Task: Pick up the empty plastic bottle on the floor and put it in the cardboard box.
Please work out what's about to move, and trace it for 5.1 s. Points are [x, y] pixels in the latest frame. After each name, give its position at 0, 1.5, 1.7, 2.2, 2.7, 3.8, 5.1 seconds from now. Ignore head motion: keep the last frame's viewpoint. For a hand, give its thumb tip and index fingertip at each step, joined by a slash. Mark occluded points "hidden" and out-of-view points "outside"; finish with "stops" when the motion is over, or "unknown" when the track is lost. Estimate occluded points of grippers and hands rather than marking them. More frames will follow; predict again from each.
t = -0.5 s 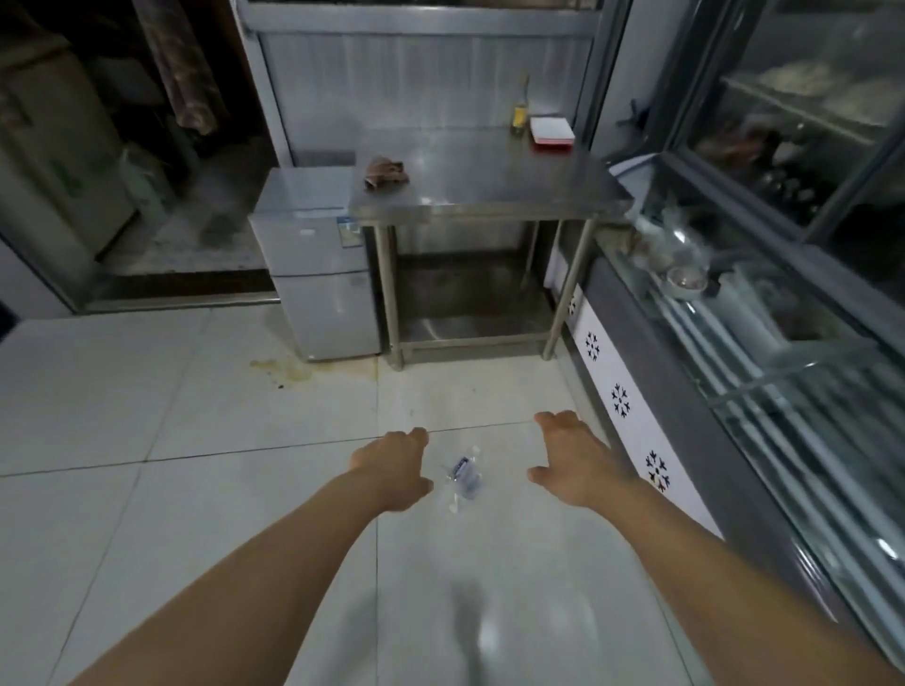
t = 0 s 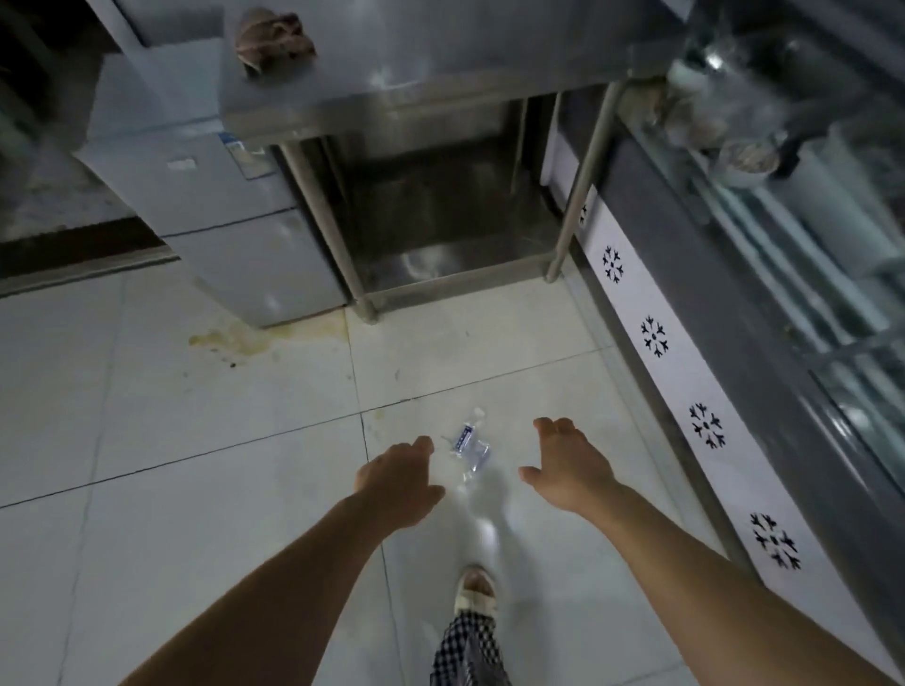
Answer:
clear plastic bottle with blue label: [467, 437] [468, 432] [447, 428] [427, 430] [426, 370] [738, 285] hidden
clear plastic bottle with blue label: [475, 460] [475, 460] [475, 460] [472, 454] [483, 379] outside hidden
left hand: [444, 481]/[431, 444] [469, 447]/[455, 432] [449, 444]/[434, 426] [430, 446]/[414, 429] [431, 388]/[412, 367] [715, 376]/[687, 260] unknown
right hand: [519, 464]/[538, 425] [479, 464]/[497, 449] [467, 461]/[492, 450] [465, 462]/[485, 451] [478, 397]/[503, 373] outside unknown

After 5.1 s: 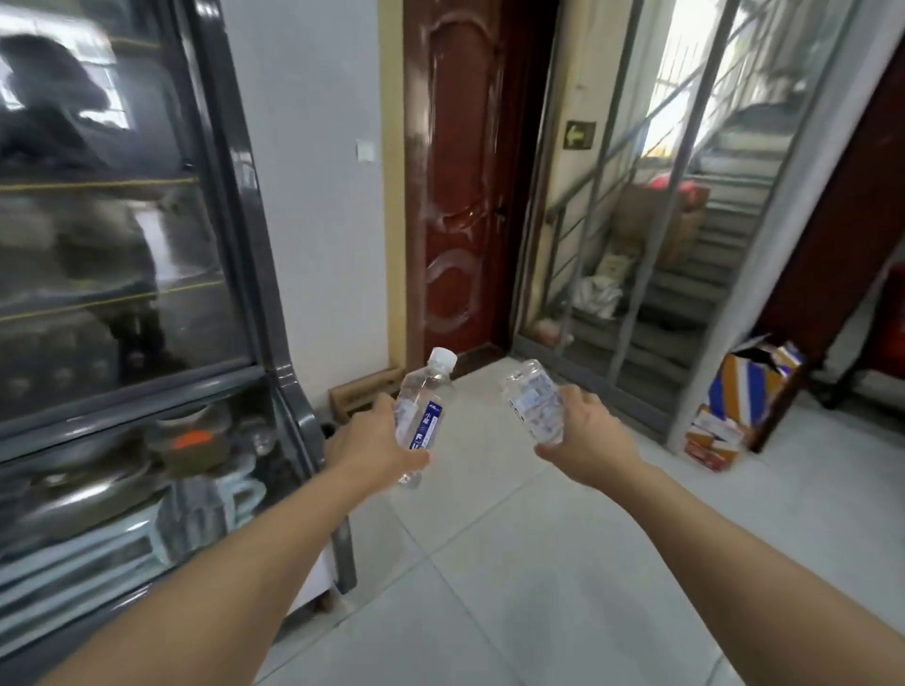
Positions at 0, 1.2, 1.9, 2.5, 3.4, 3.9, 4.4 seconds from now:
clear plastic bottle with blue label: [420, 416] [543, 266] [487, 235] [431, 261] [398, 325] [382, 384] [376, 418]
clear plastic bottle with blue label: [540, 409] [590, 266] [522, 230] [449, 247] [392, 308] [387, 371] [390, 404]
left hand: [433, 454]/[398, 413] [554, 279]/[532, 265] [498, 243]/[477, 235] [442, 265]/[423, 264] [406, 320]/[398, 332] [391, 380]/[385, 391] [385, 414]/[378, 425]
right hand: [537, 441]/[559, 400] [588, 276]/[596, 261] [523, 239]/[523, 229] [454, 255]/[447, 247] [400, 310]/[387, 309] [393, 373]/[383, 372] [396, 406]/[385, 404]

